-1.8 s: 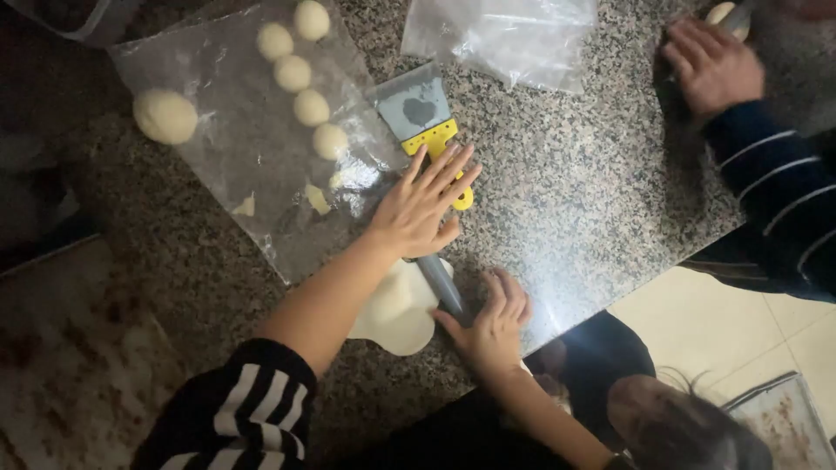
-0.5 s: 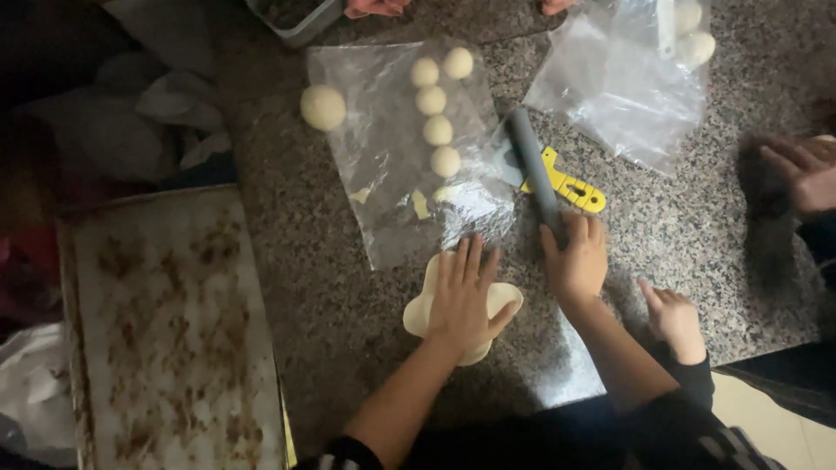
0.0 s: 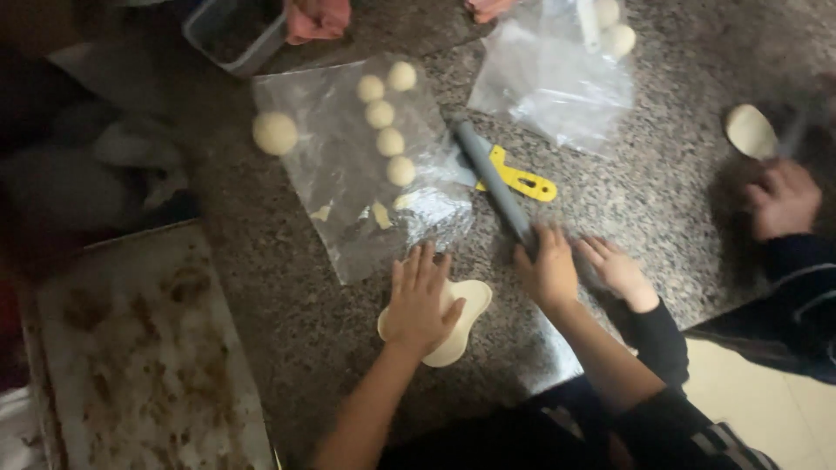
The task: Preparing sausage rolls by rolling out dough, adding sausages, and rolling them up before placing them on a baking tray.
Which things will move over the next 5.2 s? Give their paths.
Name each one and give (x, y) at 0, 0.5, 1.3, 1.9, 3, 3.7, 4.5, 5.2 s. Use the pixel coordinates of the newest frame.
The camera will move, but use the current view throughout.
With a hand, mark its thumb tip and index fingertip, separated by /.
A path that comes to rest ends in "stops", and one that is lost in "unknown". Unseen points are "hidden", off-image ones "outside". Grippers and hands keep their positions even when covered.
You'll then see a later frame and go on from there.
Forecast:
long gray rolling pin: (499, 192) (492, 246) (505, 242) stops
yellow-handled dough scraper: (494, 168) (510, 169) (580, 329) stops
clear plastic sheet: (363, 163) (363, 163) (363, 163) (364, 169) (366, 155) (359, 138) (362, 157) (362, 157)
small pale cheese piece: (321, 213) (321, 213) (321, 213) (321, 213) hidden hidden (402, 314) (415, 311)
small pale cheese piece: (381, 214) (381, 214) (381, 214) (381, 214) (381, 214) (381, 214) (400, 258) (426, 308)
left hand: (464, 299)/(449, 256) (482, 305)/(503, 275) (425, 266)/(427, 234) (349, 255)/(336, 251) (330, 216)/(325, 214) (362, 194)/(366, 202) (405, 319)/(398, 307) (414, 314)/(411, 307)
right hand: (517, 247)/(536, 227) (526, 206)/(533, 182) (499, 311)/(497, 296) (458, 251)/(471, 226) (441, 232)/(444, 230) (413, 212)/(419, 203) (405, 266)/(408, 254) (437, 314)/(430, 301)

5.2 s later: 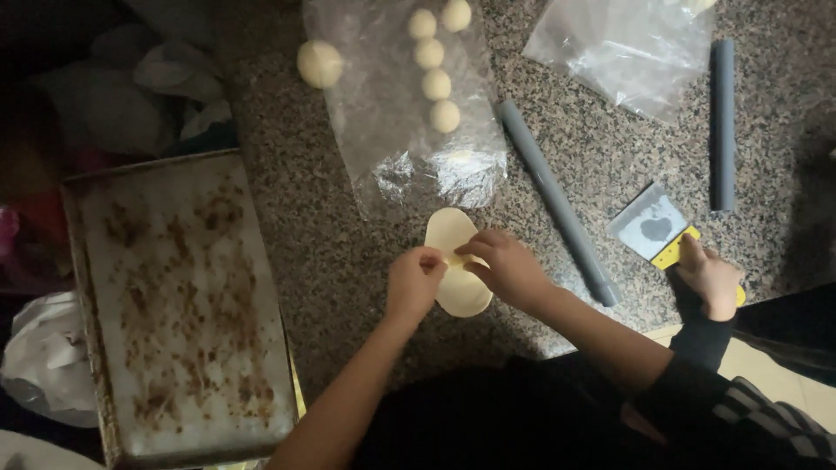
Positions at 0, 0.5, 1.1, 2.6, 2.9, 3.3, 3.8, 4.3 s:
pair of pink sausages: outside outside outside outside outside outside outside (569, 34)
pair of pink sausages: outside outside outside outside outside outside outside (567, 40)
left hand: (443, 264)/(440, 257) (440, 269)/(439, 258) (443, 265)/(438, 258) (470, 296)/(460, 254) (490, 302)/(480, 258) (487, 295)/(473, 247) (377, 217)/(355, 188) (370, 216)/(353, 198)
right hand: (466, 267)/(459, 254) (463, 270)/(461, 253) (461, 261)/(459, 255) (510, 233)/(497, 248) (588, 257)/(572, 263) (602, 193)/(581, 205) outside outside

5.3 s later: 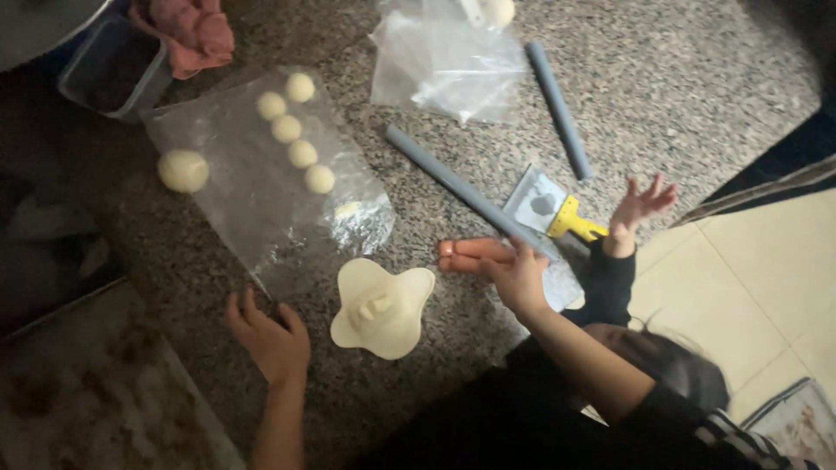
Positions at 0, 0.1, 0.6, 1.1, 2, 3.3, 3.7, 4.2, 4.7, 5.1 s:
pair of pink sausages: (481, 255) (487, 263) (386, 324) (375, 309) (387, 304) (383, 306) stops
pair of pink sausages: (466, 258) (468, 255) (483, 267) stops
left hand: (277, 304)/(249, 291) (275, 316)/(246, 305) (366, 330)/(356, 321) (364, 316)/(349, 322) (382, 316)/(376, 296) (372, 308)/(370, 301) (339, 280)/(337, 276) (346, 282)/(333, 283) (341, 277)/(327, 257) (346, 273)/(345, 270)
right hand: (486, 260)/(513, 239) (496, 263)/(527, 243) (396, 318)/(400, 296) (383, 300)/(389, 279) (395, 307)/(382, 293) (414, 248)/(422, 251) (414, 223)/(421, 223) (370, 266)/(372, 259) (356, 271)/(352, 253) (351, 271)/(361, 262)

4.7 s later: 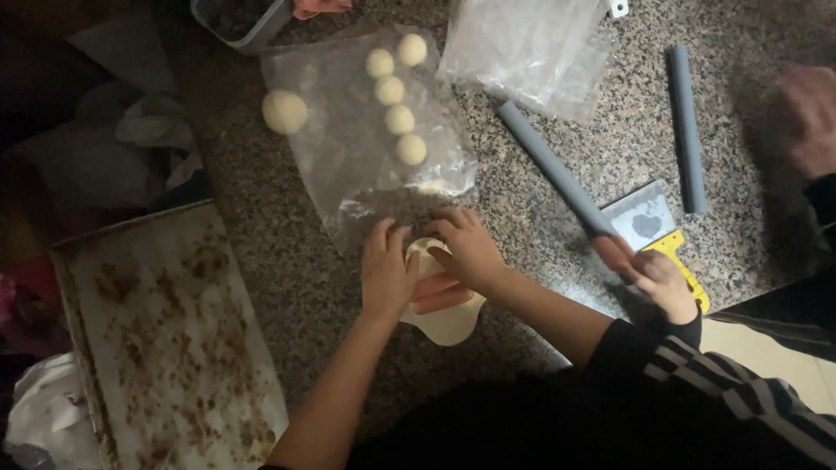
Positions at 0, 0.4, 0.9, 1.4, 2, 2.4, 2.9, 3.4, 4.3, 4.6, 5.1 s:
flattened dough sheet: (441, 292) (441, 296) (441, 290) (440, 303) (445, 302) (446, 302) (447, 302) (439, 300) (436, 300) (428, 306) (440, 299)
left hand: (415, 251)/(404, 228) (419, 247)/(417, 244) (408, 249)/(407, 240) (407, 280)/(406, 266) (422, 339)/(423, 322) (438, 355)/(438, 335) (430, 343)/(433, 346) (415, 292)/(416, 291) (477, 323)/(461, 275) (406, 357)/(408, 342) (425, 351)/(412, 331)
right hand: (430, 249)/(431, 230) (423, 246)/(434, 240) (430, 236)/(434, 235) (459, 264)/(454, 257) (485, 326)/(471, 307) (474, 346)/(467, 330) (484, 329)/(484, 326) (452, 276)/(448, 274) (469, 266)/(466, 268) (417, 290)/(408, 288) (408, 281)/(406, 292)

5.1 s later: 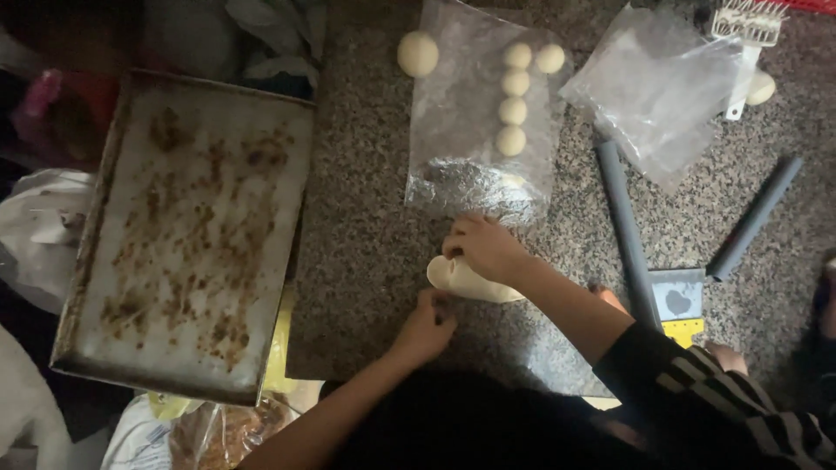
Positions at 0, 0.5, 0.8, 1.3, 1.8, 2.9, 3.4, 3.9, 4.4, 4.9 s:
flattened dough sheet: (478, 279) (474, 281) (474, 281) (469, 283) (488, 278) (504, 274) (515, 281) (516, 283) (504, 285) (499, 289)
left hand: (451, 317)/(440, 296) (448, 317)/(437, 287) (432, 285)/(423, 283) (419, 290)/(414, 289) (453, 304)/(445, 298) (515, 300)/(524, 268) (515, 265)/(519, 259) (521, 269)/(521, 270) (532, 274)/(541, 272) (526, 274)/(531, 270)
right hand: (462, 249)/(454, 258) (450, 252)/(448, 260) (445, 256)/(434, 253) (423, 250)/(423, 251) (443, 262)/(453, 253) (524, 308)/(527, 306) (521, 308)/(520, 299) (521, 295)/(521, 305) (543, 295)/(550, 294) (522, 303)/(529, 300)

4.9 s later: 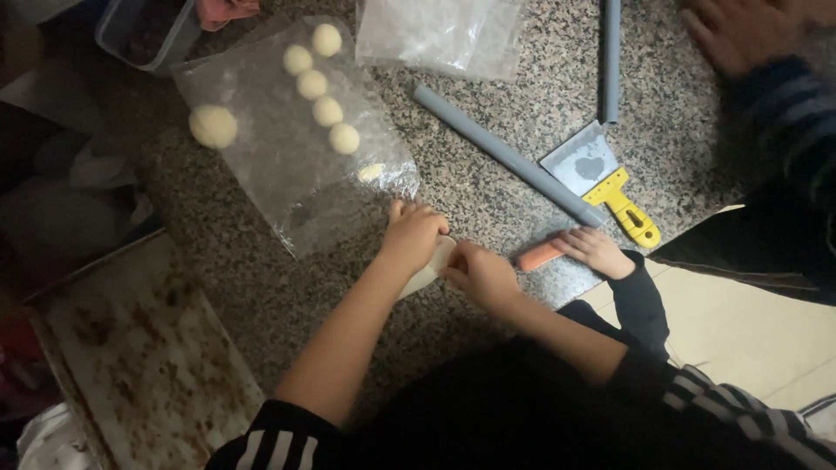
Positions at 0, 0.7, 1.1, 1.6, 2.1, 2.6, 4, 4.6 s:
flattened dough sheet: (423, 272) (421, 271) (412, 275) (423, 267) (397, 275) (393, 273) (404, 323) (325, 276)
left hand: (441, 239)/(443, 232) (447, 240)/(443, 239) (435, 238)/(429, 239) (447, 228)/(448, 226) (411, 244)/(414, 241) (410, 312)/(420, 273) (410, 336)/(393, 310) (305, 260)/(313, 240)
right hand: (443, 275)/(450, 265) (452, 256)/(461, 243) (442, 260)/(451, 253) (460, 250)/(468, 251) (434, 278)/(441, 275) (415, 313)/(411, 296) (412, 339)/(394, 309) (363, 297)/(352, 260)

